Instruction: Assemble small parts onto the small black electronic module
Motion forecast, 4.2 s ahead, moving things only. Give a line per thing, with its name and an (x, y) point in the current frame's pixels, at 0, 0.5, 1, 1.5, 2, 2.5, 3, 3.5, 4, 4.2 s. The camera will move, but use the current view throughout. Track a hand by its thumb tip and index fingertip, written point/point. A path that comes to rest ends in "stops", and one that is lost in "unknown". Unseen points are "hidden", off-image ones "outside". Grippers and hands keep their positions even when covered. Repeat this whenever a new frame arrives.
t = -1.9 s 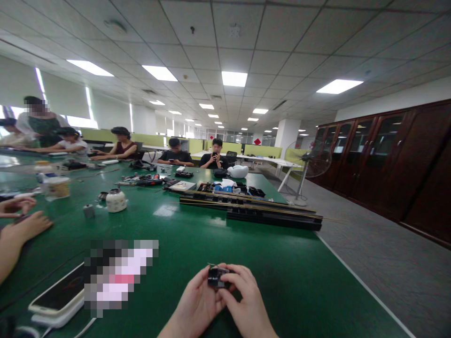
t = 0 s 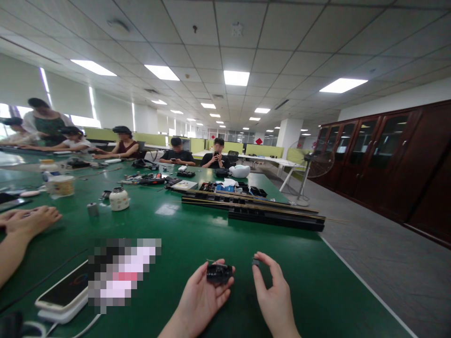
small black electronic module: (219, 273) (220, 273) (219, 274) (219, 275) (223, 277) (224, 276) (224, 278) (225, 278) (223, 283) (222, 284)
small gray metal part: (256, 262) (258, 260) (230, 277) (223, 281) (225, 279) (224, 278) (227, 281) (226, 281) (226, 287) (225, 288)
left hand: (213, 263)/(222, 261) (213, 263)/(223, 261) (213, 262)/(223, 263) (217, 264)/(227, 267) (229, 283)/(229, 272) (220, 277)/(222, 262) (223, 284)/(222, 258) (223, 284)/(222, 259) (213, 295)/(220, 272) (211, 295)/(220, 275)
right hand: (256, 267)/(257, 256) (258, 266)/(258, 253) (233, 283)/(230, 274) (226, 288)/(221, 279) (230, 291)/(223, 282) (230, 287)/(226, 270) (231, 286)/(224, 277) (232, 288)/(226, 274) (231, 296)/(224, 279) (229, 295)/(223, 282)

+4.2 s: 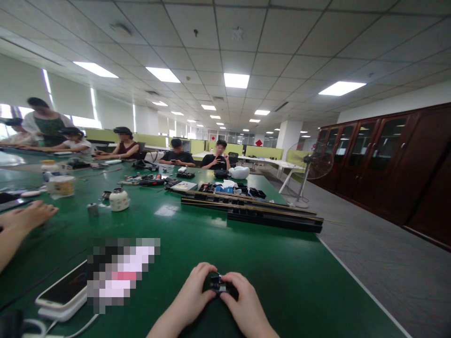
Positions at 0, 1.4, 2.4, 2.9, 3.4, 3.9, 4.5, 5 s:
small gray metal part: (222, 287) (222, 287) (251, 263) (253, 263) (233, 281) (221, 283) (220, 288) (220, 287)
right hand: (226, 295)/(220, 282) (225, 295)/(219, 287) (252, 267)/(250, 257) (254, 267)/(253, 254) (235, 285)/(231, 277) (222, 288)/(217, 281) (223, 293)/(217, 284) (221, 294)/(216, 288)

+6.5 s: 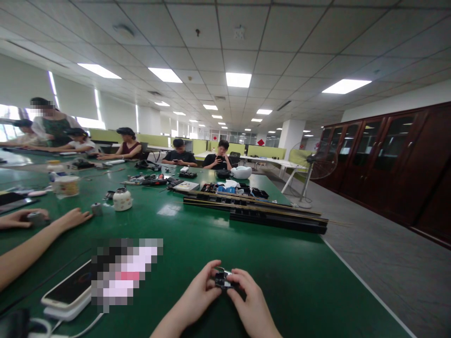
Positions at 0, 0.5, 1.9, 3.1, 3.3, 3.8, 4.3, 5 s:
small black electronic module: (223, 279) (222, 279) (222, 276) (227, 269) (228, 265) (225, 262) stops
small gray metal part: (227, 283) (227, 283) (227, 280) (231, 272) (232, 268) (228, 264) (229, 265) (252, 253)
left hand: (220, 292)/(222, 264) (218, 292)/(222, 269) (218, 286)/(223, 268) (228, 278)/(224, 259) (230, 273)/(227, 257) (224, 268)/(221, 249) (221, 268)/(219, 253) (222, 269)/(220, 254)
right hand: (232, 290)/(225, 280) (231, 289)/(226, 281) (230, 287)/(225, 277) (233, 280)/(227, 271) (235, 274)/(229, 266) (230, 271)/(226, 263) (231, 270)/(229, 263) (251, 256)/(253, 248)

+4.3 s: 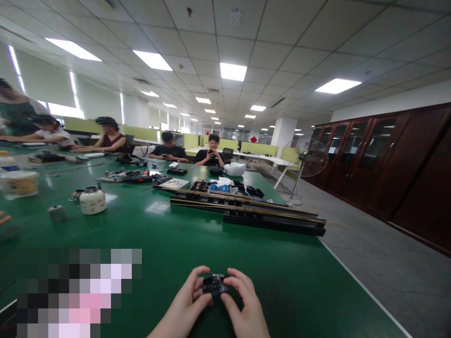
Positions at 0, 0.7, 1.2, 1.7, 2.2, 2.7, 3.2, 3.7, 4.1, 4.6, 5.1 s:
small gray metal part: (223, 287) (251, 271) (245, 274) (225, 290) (218, 297) (218, 296) (216, 294) (214, 295) (211, 298) (212, 295) (213, 293)
left hand: (213, 294)/(210, 272) (214, 297)/(211, 272) (212, 296)/(208, 271) (214, 299)/(212, 274) (214, 303)/(214, 278) (213, 304)/(213, 277) (210, 296)/(210, 268) (202, 271)/(217, 271) (203, 273)/(218, 279) (206, 280)/(218, 277) (207, 279)/(217, 278)
right hand: (226, 295)/(223, 285) (251, 275)/(252, 263) (244, 279)/(245, 269) (226, 296)/(222, 286) (221, 303)/(216, 292) (222, 304)/(217, 293) (223, 304)/(215, 289) (225, 304)/(222, 277) (224, 307)/(217, 280) (225, 305)/(216, 283) (223, 304)/(214, 283)

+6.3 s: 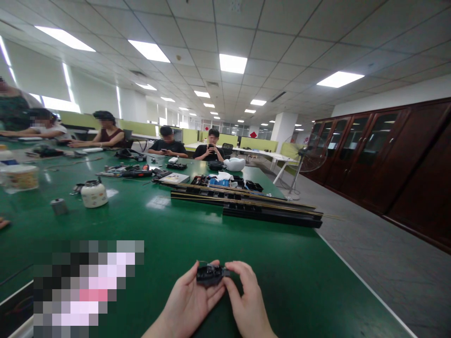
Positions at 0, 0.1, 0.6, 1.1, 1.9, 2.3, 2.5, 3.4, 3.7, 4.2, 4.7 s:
small gray metal part: (227, 272) (230, 269) (250, 259) (245, 260) (215, 281) (214, 281) (215, 278) (217, 282) stops
left hand: (204, 262)/(217, 262) (204, 263)/(217, 263) (202, 262)/(214, 263) (203, 262)/(216, 263) (205, 262)/(217, 264) (207, 262)/(220, 267) (207, 261)/(218, 262) (209, 285)/(213, 266) stops
right hand: (229, 278)/(226, 269) (234, 275)/(231, 265) (250, 265)/(250, 251) (244, 267)/(244, 257) (218, 289)/(212, 278) (219, 291)/(211, 277) (222, 285)/(217, 269) (225, 287)/(215, 281) (221, 284)/(215, 283) (220, 289)/(216, 277) (220, 288)/(216, 279)

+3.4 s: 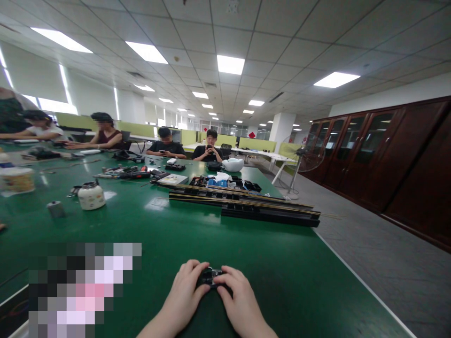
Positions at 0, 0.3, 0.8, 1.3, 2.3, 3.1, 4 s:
right hand: (223, 287)/(213, 281) (219, 285)/(213, 283) (218, 289)/(214, 277) (218, 288)/(214, 280) (226, 287)/(219, 270) (226, 286)/(218, 272) (221, 288)/(215, 278)

